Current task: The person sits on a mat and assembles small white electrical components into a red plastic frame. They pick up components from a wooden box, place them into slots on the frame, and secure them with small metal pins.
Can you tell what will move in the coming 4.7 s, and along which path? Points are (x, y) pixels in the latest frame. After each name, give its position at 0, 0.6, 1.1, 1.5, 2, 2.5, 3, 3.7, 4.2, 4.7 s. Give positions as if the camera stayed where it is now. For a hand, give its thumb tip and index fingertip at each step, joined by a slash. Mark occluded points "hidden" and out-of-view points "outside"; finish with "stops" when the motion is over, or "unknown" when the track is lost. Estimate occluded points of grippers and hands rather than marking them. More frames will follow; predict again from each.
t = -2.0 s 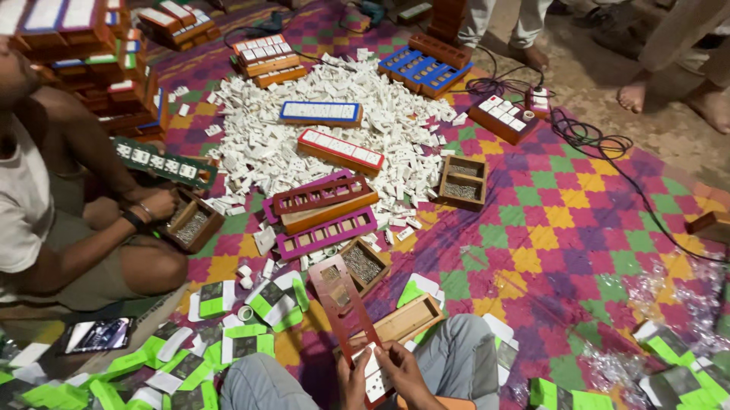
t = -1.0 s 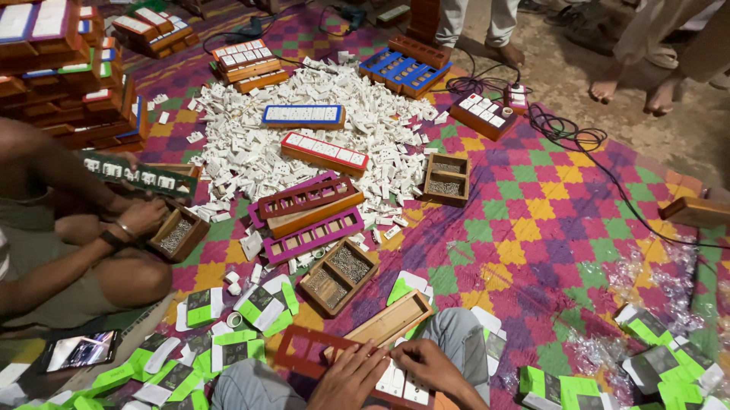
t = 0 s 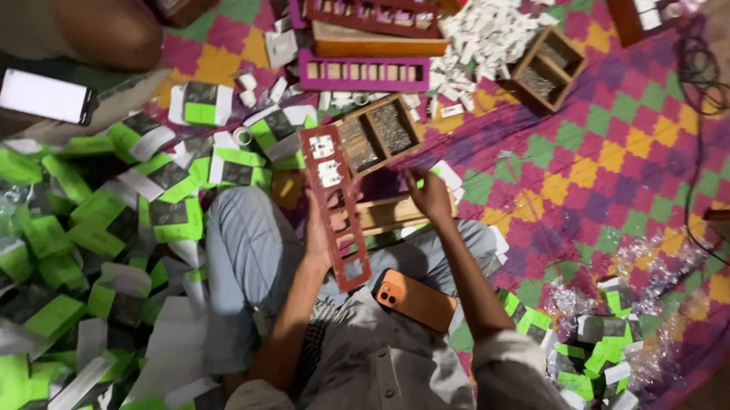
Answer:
red plastic switchboard frame: (335, 207) (340, 200) (341, 182) (341, 183) (343, 196) (364, 212) (376, 230) (379, 229) stops
left hand: (306, 192)/(349, 185) (315, 185)/(345, 181) (316, 173)/(346, 164) (317, 174)/(343, 162) (320, 178)/(352, 170) (346, 184)/(373, 187) (365, 201)/(388, 204) stops
right hand: (403, 169)/(406, 168) (360, 148)/(355, 132) (362, 151)/(358, 137) (361, 153)/(362, 147) (353, 142)/(351, 125) (389, 192)/(389, 186) (394, 217)/(394, 211) (395, 209)/(396, 206) (396, 211)/(400, 208) (389, 216)/(395, 204)

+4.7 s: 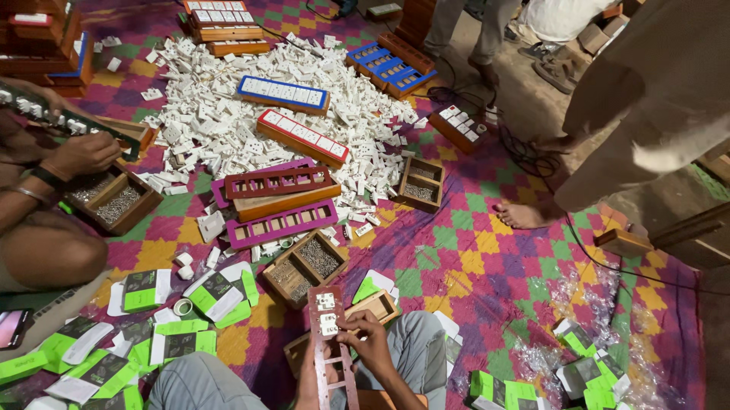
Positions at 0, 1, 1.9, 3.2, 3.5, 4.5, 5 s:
right hand: (336, 339)/(339, 325) (341, 332)/(340, 307) (343, 333)/(341, 315) (338, 339)/(336, 319) (339, 338)/(337, 318) (340, 339)/(339, 320) (346, 350)/(345, 333)

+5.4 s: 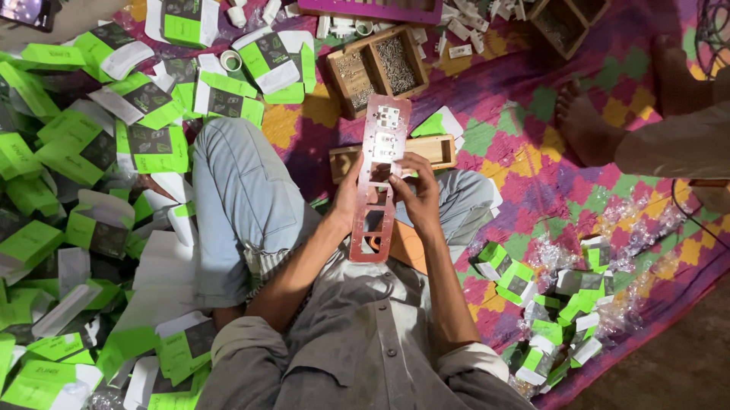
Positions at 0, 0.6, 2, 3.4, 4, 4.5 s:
red plastic switchboard frame: (378, 179) (385, 166) (409, 183) (406, 199) (403, 193) (405, 179)
white socket module: hidden hidden hidden hidden (480, 40) (453, 154)
left hand: (360, 153)/(389, 161) (357, 155)/(374, 135) (353, 155)/(372, 154) (366, 180)/(374, 174) (352, 169)/(375, 169) (326, 153)/(371, 148)
right hand: (391, 178)/(396, 163) (394, 190)/(401, 160) (422, 164)/(414, 158) (458, 34)/(470, 2) (485, 48)/(492, 39) (454, 163)/(456, 147)

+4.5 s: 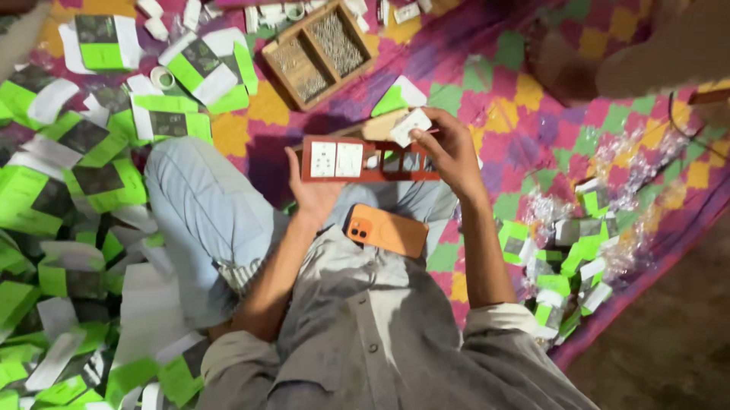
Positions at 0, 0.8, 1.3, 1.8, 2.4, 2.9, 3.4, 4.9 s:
red plastic switchboard frame: (372, 161) (373, 159) (357, 167) (354, 166) (357, 171) stops
white socket module: (411, 126) (370, 159) (355, 166) (356, 169) stops
left hand: (283, 151)/(330, 135) (316, 156)/(338, 141) (354, 167)/(348, 153) (353, 169)/(345, 157) (356, 173)/(350, 163) (353, 173)/(345, 160) (356, 173)/(347, 158) (362, 176)/(355, 164)
right hand: (413, 135)/(413, 118) (372, 162)/(389, 142) (362, 193)/(366, 145) (357, 73)/(351, 63) (332, 52)/(321, 47) (354, 70)/(356, 68) (382, 163)/(385, 158) (373, 162)/(379, 158)

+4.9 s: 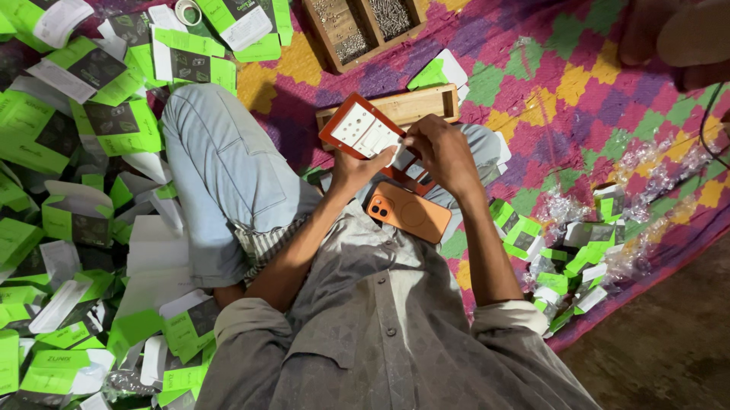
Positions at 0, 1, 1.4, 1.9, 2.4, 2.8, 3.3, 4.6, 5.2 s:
red plastic switchboard frame: (382, 146) (384, 137) (398, 148) (398, 171) (251, 49) (278, 52) (286, 47) (389, 103) (392, 105)
white socket module: (388, 148) (394, 140) (398, 150) (392, 170) (265, 70) (292, 72) (299, 75) (388, 135) (391, 137)
left hand: (391, 152)/(385, 137) (382, 150)/(336, 106) (394, 183)/(397, 137) (382, 201)/(387, 150) (243, 82)/(285, 67) (266, 86)/(305, 66) (272, 84)/(311, 66) (356, 136)/(393, 145) (357, 136)/(397, 144)
right hand: (408, 139)/(415, 135) (414, 126)/(417, 145) (417, 131)/(426, 142) (422, 145)/(424, 132) (372, 51)/(369, 42) (353, 29)/(351, 19) (365, 33)/(367, 33) (414, 145)/(420, 138) (410, 146)/(414, 136)

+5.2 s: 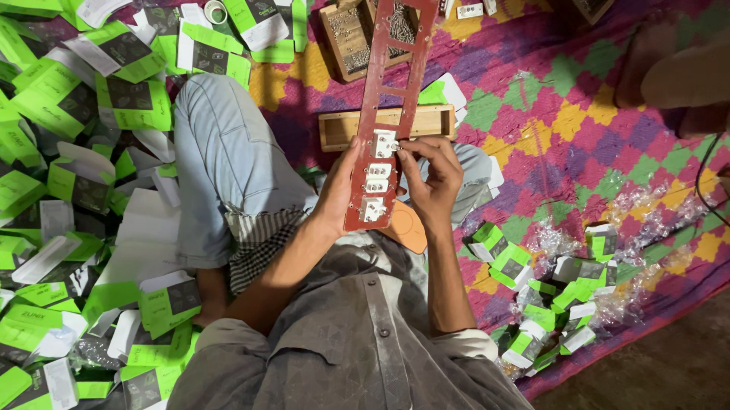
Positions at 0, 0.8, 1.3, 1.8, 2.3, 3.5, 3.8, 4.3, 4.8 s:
red plastic switchboard frame: (388, 114) (385, 117) (382, 116) (373, 124) (378, 115) (381, 120) (351, 118) stops
white socket module: (384, 143) (383, 143) (382, 142) (373, 135) (376, 124) (379, 132) (354, 143) stops
left hand: (352, 139)/(389, 151) (348, 138)/(394, 153) (345, 137)/(394, 150) (345, 132)/(386, 144) (345, 116)/(387, 124) (368, 142)/(357, 119) (357, 138)/(355, 128) (364, 141)/(362, 132) (361, 138)/(361, 130)
right hand: (401, 153)/(405, 144) (398, 173)/(411, 144) (393, 173)/(406, 164) (391, 170)/(399, 155) (390, 161)/(397, 134) (381, 167)/(393, 135) (372, 160)/(381, 138) (403, 43)/(399, 37) (411, 34)/(411, 25)

